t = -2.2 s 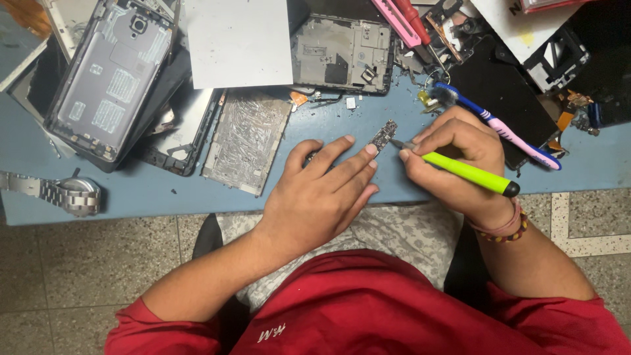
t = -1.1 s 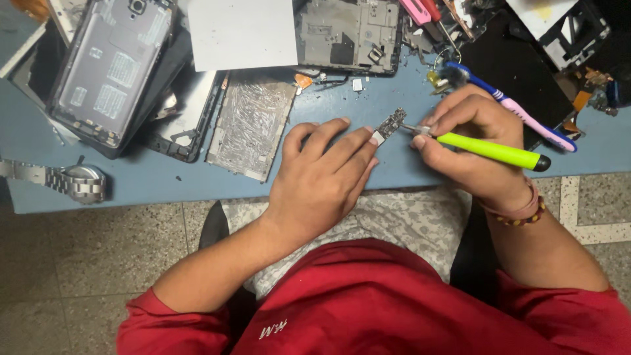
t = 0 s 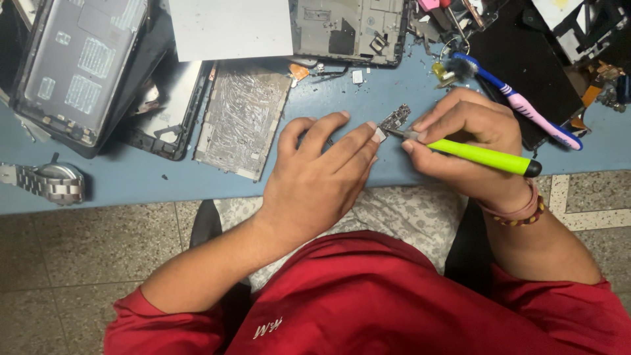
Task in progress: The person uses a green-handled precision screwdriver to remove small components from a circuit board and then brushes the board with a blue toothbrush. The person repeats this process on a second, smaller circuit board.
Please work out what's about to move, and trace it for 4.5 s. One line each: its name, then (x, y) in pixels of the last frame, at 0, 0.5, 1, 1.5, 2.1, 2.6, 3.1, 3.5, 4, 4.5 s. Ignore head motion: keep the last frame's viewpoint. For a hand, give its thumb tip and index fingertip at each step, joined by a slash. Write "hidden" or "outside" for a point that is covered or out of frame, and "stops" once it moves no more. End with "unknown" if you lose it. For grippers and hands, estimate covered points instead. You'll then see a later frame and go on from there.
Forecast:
green-handled precision screwdriver: (466, 152) (464, 158) (463, 158) (468, 155) (462, 161) (470, 154) (459, 166) (471, 152) (493, 153) (486, 237)
left hand: (371, 162)/(376, 138) (370, 162)/(374, 140) (370, 159)/(374, 139) (370, 159)/(373, 140) (367, 159)/(376, 138) (365, 161)/(375, 138) (364, 160)/(375, 138) (365, 158)/(374, 137) (367, 157)/(375, 138) (387, 227)/(405, 206)
right hand: (408, 143)/(429, 136) (409, 146)/(427, 139) (408, 145)/(424, 139) (409, 144)/(427, 137) (409, 141)/(429, 141) (411, 142)/(429, 137) (405, 148)/(422, 146) (410, 141)/(432, 139) (443, 126)/(463, 128) (417, 228)/(440, 232)

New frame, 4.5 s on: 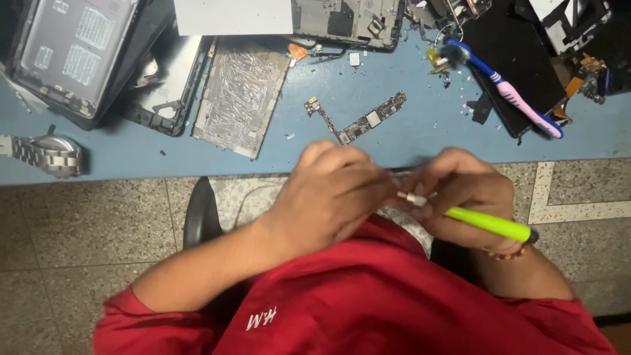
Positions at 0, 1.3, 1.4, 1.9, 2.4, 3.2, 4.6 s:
green-handled precision screwdriver: (469, 217) (515, 71) (523, 51) (476, 69) stops
blue and pink toothbrush: (506, 89) (506, 89) (506, 89) (519, 87) (517, 118) (451, 121) (461, 114)
left hand: (378, 208)/(395, 188) (350, 162)/(349, 139) (349, 157)/(350, 137) (364, 164)/(356, 133) (371, 175)/(360, 129) (365, 176)/(364, 129) (359, 178)/(360, 133)
right hand: (406, 210)/(427, 214) (495, 78)/(507, 64) (508, 69)/(519, 51) (484, 101)/(501, 86) (487, 123)/(510, 111) (452, 150)/(439, 122) (453, 157)/(438, 126)

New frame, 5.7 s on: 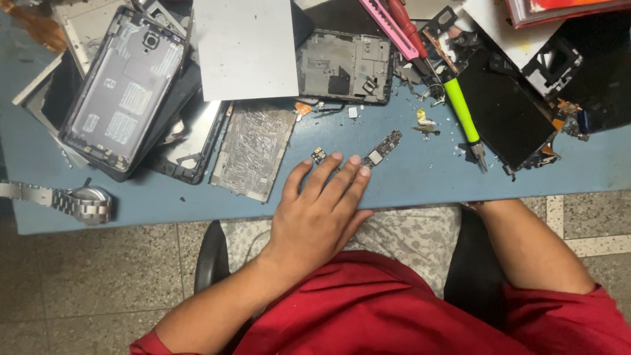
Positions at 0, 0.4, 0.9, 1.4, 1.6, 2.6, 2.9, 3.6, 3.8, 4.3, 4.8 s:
blue and pink toothbrush: hidden hidden hidden (443, 198) (415, 200) (436, 173) (432, 174) (438, 169) (418, 185) (420, 181) (440, 160)
left hand: (367, 214)/(364, 171) (367, 213)/(363, 170) (369, 212)/(364, 169) (367, 210)/(364, 167) (368, 211)/(360, 170) (367, 215)/(356, 182) (368, 216)/(356, 184) (366, 216)/(355, 182) (366, 216)/(355, 185) (367, 215)/(357, 180) (366, 215)/(363, 178)
right hand: (444, 147)/(429, 130) (428, 160)/(416, 146) (451, 182)/(442, 170) (438, 219)/(430, 187) (430, 218)/(417, 185) (434, 205)/(421, 177) (432, 206)/(421, 176) (442, 205)/(426, 173) (427, 213)/(411, 191) (432, 207)/(416, 178) (439, 194)/(429, 163)

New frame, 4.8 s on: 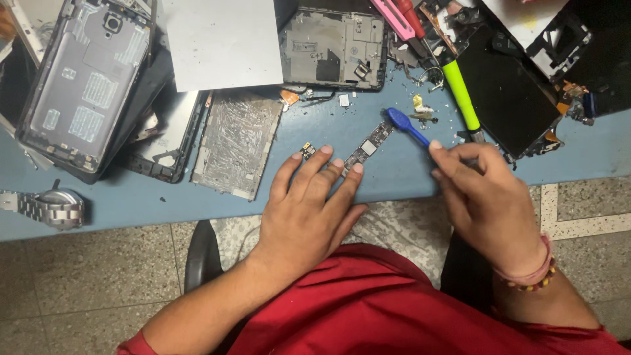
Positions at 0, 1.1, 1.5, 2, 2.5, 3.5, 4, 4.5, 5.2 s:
green-handled precision screwdriver: (463, 102) (463, 102) (463, 102) (463, 102) (463, 101) (464, 99) (463, 99) (517, 100) (513, 132)
blue and pink toothbrush: (439, 153) (422, 176) (515, 94) (497, 87) stops
long narrow circuit board: (365, 152) (363, 153) (365, 152) (365, 152) (359, 144) (345, 138) (350, 130) (351, 120) (351, 120)
tiny black and silver circuit piece: (362, 70) (362, 70) (362, 70) (362, 70) (356, 76) (383, 147) stops
left hand: (361, 208)/(357, 170) (363, 208)/(358, 168) (361, 206)/(358, 168) (363, 206)/(358, 166) (364, 206)/(357, 160) (362, 206)/(352, 166) (387, 174)/(384, 141) (392, 158)/(388, 147) (371, 158)/(378, 139)
right hand: (436, 184)/(426, 153) (429, 198)/(413, 173) (520, 120)/(526, 99) (467, 100)/(466, 77) (365, 84)/(365, 71) (469, 119)/(483, 100) (466, 118)/(483, 93) (507, 123)/(522, 97) (496, 144)/(493, 121)

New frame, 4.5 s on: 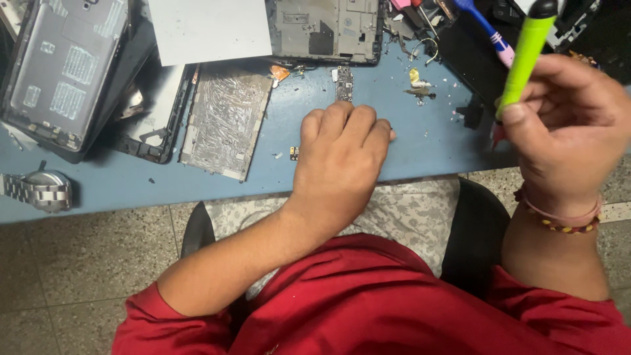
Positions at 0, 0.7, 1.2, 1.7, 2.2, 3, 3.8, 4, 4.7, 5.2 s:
green-handled precision screwdriver: (519, 74) (515, 105) (471, 149) (479, 146) (478, 148) (463, 149) (468, 143) stops
left hand: (389, 138)/(385, 127) (367, 138)/(374, 118) (379, 151)/(375, 124) (384, 135)/(375, 133) (385, 126)/(368, 132) (377, 137)/(384, 115) (390, 166)/(388, 127) stops
right hand: (508, 100)/(525, 72) (496, 120)/(494, 97) (423, 140)/(452, 129) (434, 132)/(458, 124) (430, 133)/(444, 127) (410, 140)/(429, 137) (413, 138)/(431, 132) (413, 139)/(430, 132) (414, 134)/(434, 132) (410, 132)/(430, 130)

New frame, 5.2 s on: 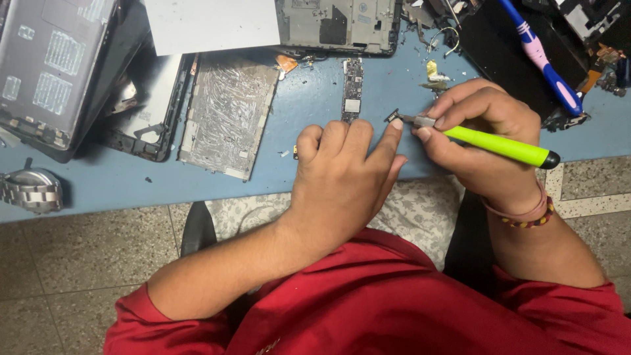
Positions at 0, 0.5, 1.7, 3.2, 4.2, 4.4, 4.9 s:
green-handled precision screwdriver: (481, 139) (480, 139) (481, 142) (472, 150) (476, 144) (465, 149) (477, 145)
right hand: (421, 128)/(443, 126) (423, 130)/(444, 129) (424, 132)/(444, 126) (418, 140)/(434, 134) (415, 132)/(435, 124) (415, 138)/(429, 131) (421, 133)/(441, 126)

